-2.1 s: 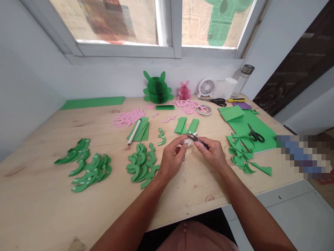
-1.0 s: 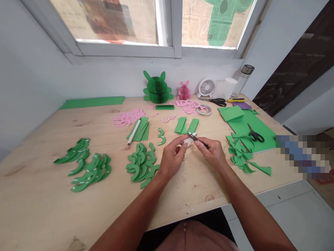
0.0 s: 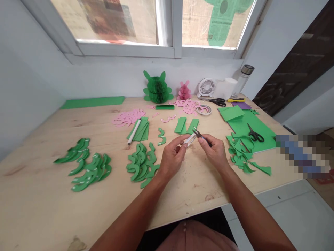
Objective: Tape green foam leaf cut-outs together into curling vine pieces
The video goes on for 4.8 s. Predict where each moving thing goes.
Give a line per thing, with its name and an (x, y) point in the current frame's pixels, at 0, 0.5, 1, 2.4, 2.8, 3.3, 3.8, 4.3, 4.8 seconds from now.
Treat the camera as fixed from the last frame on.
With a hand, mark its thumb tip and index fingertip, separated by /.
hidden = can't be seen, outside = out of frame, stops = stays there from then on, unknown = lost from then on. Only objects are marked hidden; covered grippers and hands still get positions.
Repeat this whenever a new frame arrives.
thin white tape roll: (190, 139) (192, 143) (195, 147) (196, 144) (198, 149) (197, 150) (197, 149) stops
blue-handled thread snips: (202, 137) (205, 140) (211, 138) (225, 130) (221, 132) (205, 140) (204, 140) (199, 143) (198, 144)
left hand: (188, 145)/(190, 136) (190, 149)/(195, 140) (190, 150)/(195, 144) (191, 151)/(195, 149) (195, 160)/(200, 153) (184, 145)/(188, 143) (175, 139)/(177, 135) (181, 140)/(184, 138) (181, 140)/(183, 137)
right hand: (199, 140)/(195, 139) (196, 142)/(197, 143) (202, 141)/(203, 144) (218, 131)/(216, 131) (214, 132)/(212, 133) (199, 141)/(198, 143) (198, 143)/(196, 144) (193, 147)/(191, 150) (192, 148)/(191, 146)

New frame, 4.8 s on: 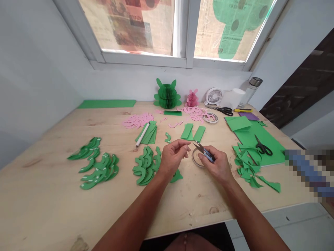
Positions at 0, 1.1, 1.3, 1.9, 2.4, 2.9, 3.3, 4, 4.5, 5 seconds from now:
blue-handled thread snips: (205, 152) (195, 157) (195, 159) (194, 159) (194, 159) (193, 159) (193, 159) (201, 154) (206, 176) (212, 172)
left hand: (189, 147)/(191, 145) (183, 152)/(185, 150) (183, 154)/(185, 151) (181, 154)/(184, 154) (182, 153)/(183, 155) (181, 153)/(182, 155) (180, 152)/(179, 154) (176, 149)/(174, 149) (178, 151)/(176, 151) (180, 153)/(178, 153)
right hand: (199, 156)/(198, 153) (194, 162)/(195, 157) (194, 162)/(195, 158) (193, 162)/(194, 157) (193, 163)/(194, 159) (193, 163)/(195, 159) (193, 162)/(194, 157) (199, 157)/(200, 152) (205, 179)/(207, 175) (209, 175)/(214, 173)

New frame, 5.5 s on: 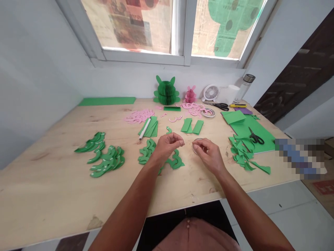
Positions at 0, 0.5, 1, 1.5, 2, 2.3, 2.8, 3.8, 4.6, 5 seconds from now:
wavy green foam cut-out: (169, 162) (169, 162) (169, 162) hidden hidden hidden (178, 138) (182, 141) (180, 144) (181, 144)
small piece of white tape: (184, 144) (186, 144) (187, 145) (191, 142) (190, 143) (189, 144) (187, 140) (185, 137) stops
left hand: (185, 142)/(183, 143) (186, 144)/(184, 145) (187, 145)/(185, 146) (179, 147)/(179, 144) (174, 152)/(177, 146) (171, 150)/(177, 144) (175, 142)/(179, 137) (181, 140)/(180, 132) (181, 140)/(179, 133) (182, 142)/(182, 135)
right hand: (196, 146)/(192, 145) (187, 145)/(186, 146) (189, 147)/(188, 148) (192, 144)/(191, 145) (191, 144)/(191, 146) (191, 145)/(190, 147) (187, 141)/(189, 143) (187, 137)/(187, 138) (184, 140)/(184, 141) (185, 140)/(185, 142)

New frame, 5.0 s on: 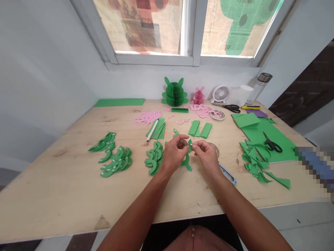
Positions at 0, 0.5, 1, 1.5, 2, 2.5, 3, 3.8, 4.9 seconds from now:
left hand: (189, 147)/(190, 139) (191, 147)/(191, 142) (193, 147)/(191, 143) (192, 146)/(190, 142) (193, 147)/(191, 143) (193, 148)/(191, 145) stops

